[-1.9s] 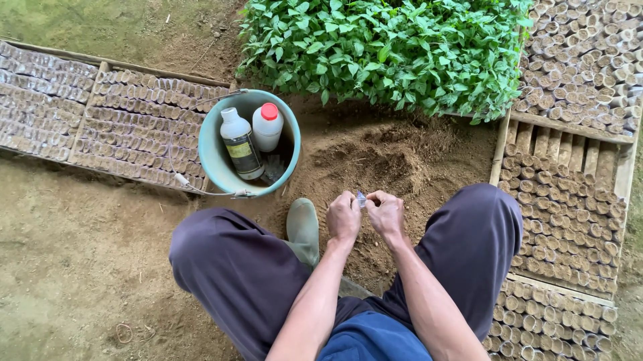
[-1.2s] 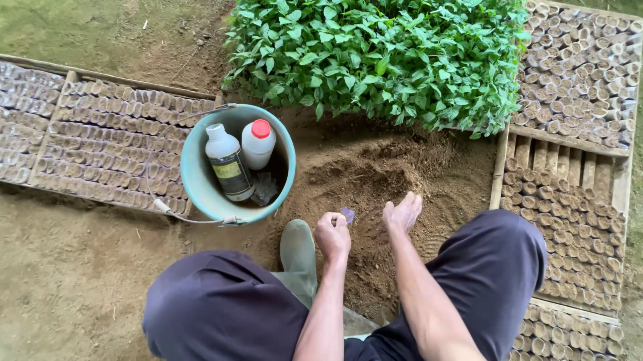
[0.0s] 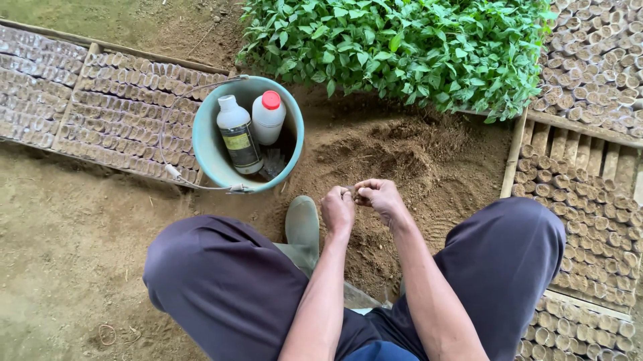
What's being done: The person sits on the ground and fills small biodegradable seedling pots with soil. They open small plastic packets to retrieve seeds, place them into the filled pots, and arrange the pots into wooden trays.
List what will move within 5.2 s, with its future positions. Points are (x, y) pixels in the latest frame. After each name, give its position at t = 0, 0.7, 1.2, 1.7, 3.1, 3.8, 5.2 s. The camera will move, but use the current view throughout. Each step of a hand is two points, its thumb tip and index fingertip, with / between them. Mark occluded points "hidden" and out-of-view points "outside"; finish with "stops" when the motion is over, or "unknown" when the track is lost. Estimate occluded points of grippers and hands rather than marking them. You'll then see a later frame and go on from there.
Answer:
left hand: (348, 195)/(351, 196) (354, 200)/(356, 200) (353, 199)/(357, 199) (345, 194)/(352, 198) (344, 188)/(353, 180) (340, 187)/(346, 181) (341, 185)/(346, 178)
right hand: (360, 191)/(356, 187) (365, 203)/(355, 192) (361, 205)/(356, 198) (363, 200)/(362, 199) (372, 202)/(388, 184) (362, 229)/(366, 224) (366, 192)/(360, 185)

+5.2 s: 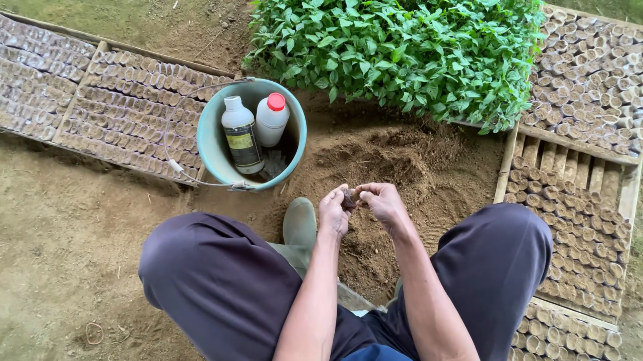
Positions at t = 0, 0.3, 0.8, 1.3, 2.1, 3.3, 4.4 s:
right hand: (363, 195)/(357, 189) (361, 200)/(351, 190) (354, 203)/(351, 199) (388, 184)/(406, 170) (354, 217)/(356, 211) (361, 183)/(356, 180) (347, 190)/(353, 184)

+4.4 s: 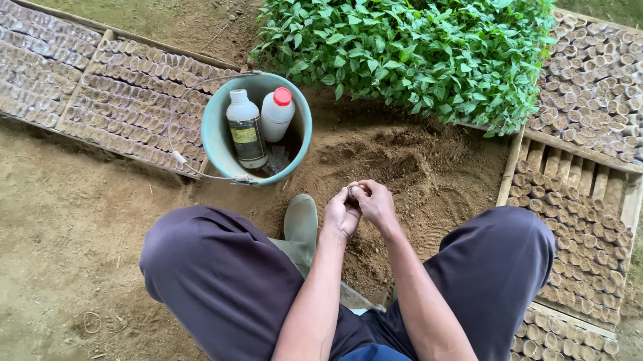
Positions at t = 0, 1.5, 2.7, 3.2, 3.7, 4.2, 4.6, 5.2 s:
small plastic seedling pot for soil: (353, 194) (349, 195) (349, 191) (355, 194) (352, 190) (356, 192) (363, 188) (372, 198)
left hand: (344, 185)/(353, 181) (335, 185)/(342, 180) (335, 183)/(344, 178) (344, 183)/(349, 178) (342, 181)/(347, 174) (349, 184)/(353, 177) (351, 178)/(362, 172) (365, 187)/(374, 184)
right hand: (350, 191)/(356, 186) (361, 189)/(359, 189) (367, 182)/(370, 186) (350, 186)/(351, 184) (345, 190)/(346, 187) (342, 194)/(342, 190) (352, 196)/(351, 191) (368, 195)/(367, 191)

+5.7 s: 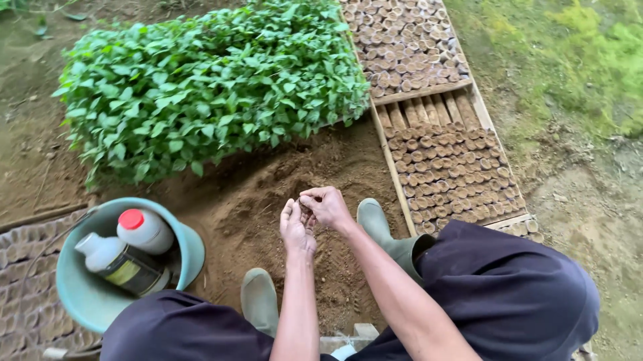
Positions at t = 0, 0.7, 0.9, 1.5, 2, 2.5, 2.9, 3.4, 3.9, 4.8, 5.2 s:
small plastic seedling pot for soil: (305, 212) (424, 76) (464, 74) (476, 107) (471, 114) (473, 112) (473, 117) (490, 102) stops
left hand: (294, 202)/(291, 200) (406, 102)/(409, 95) (442, 106)/(450, 97) (449, 136)/(459, 139) (445, 136)/(451, 142) (449, 135)/(459, 137) (450, 140)/(460, 141) (444, 128)/(449, 123) (400, 157)/(404, 153) (418, 162)/(423, 156) (394, 159)/(398, 151)
right hand: (303, 200)/(301, 197) (409, 95)/(406, 94) (453, 95)/(450, 93) (460, 129)/(457, 127) (458, 137)/(454, 136) (463, 140)/(460, 137) (461, 143)/(459, 138) (483, 143)/(483, 141) (472, 164)/(472, 168) (467, 152)/(467, 157) (428, 158)/(430, 165)

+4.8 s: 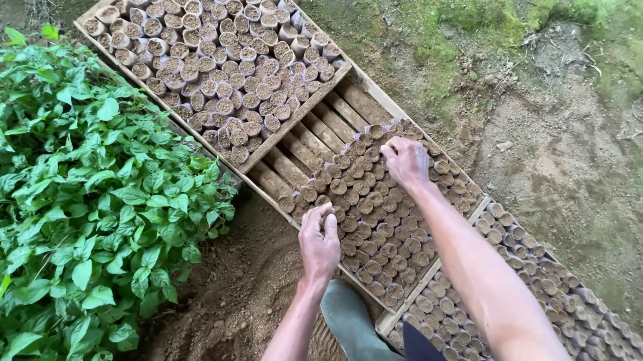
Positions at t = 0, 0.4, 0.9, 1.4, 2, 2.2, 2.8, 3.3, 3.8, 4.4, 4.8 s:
left hand: (332, 218)/(335, 208) (300, 245)/(300, 231) outside/(187, 360) outside outside outside outside outside outside outside outside
right hand: (384, 148)/(386, 152) (342, 200)/(348, 207) (290, 262)/(290, 257) outside (219, 356)/(225, 353) outside outside outside outside outside outside

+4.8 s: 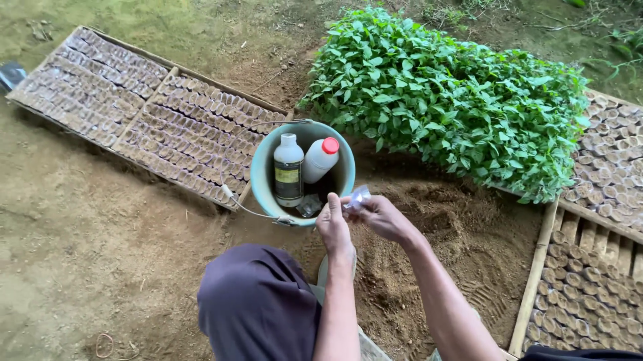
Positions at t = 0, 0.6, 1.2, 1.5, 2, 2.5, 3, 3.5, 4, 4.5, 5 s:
clear plastic seedling sleeve: (356, 200) (372, 225) (349, 236) (343, 236) (341, 235) (342, 234) (351, 235) (352, 232) (355, 229) (379, 237) (387, 241)
clear purplish plastic sleeve: hidden (387, 223) (365, 231) (365, 231) (365, 231) (365, 231) (361, 227) (371, 221) stops
clear purplish plastic sleeve: hidden (379, 231) (352, 281) (353, 283) (363, 243) (357, 231) (359, 234) (372, 224) (379, 222) stops
left hand: (335, 194)/(354, 200) (365, 221)/(368, 226) (344, 234)/(347, 236) (339, 233)/(340, 235) (336, 233)/(338, 236) (340, 234)/(337, 232) (347, 233)/(349, 231) (349, 231)/(350, 231) (351, 231)/(352, 233) (370, 236)/(374, 240) (367, 234)/(376, 241)
right hand: (345, 205)/(345, 221) (379, 232)/(376, 241) (389, 264)/(387, 269) (356, 285)/(359, 278) (361, 262)/(360, 263) (360, 241)/(364, 228) (365, 247)/(359, 235) (380, 224)/(379, 225) (381, 237)/(381, 228) (385, 241)/(380, 242) (394, 247)/(390, 252)

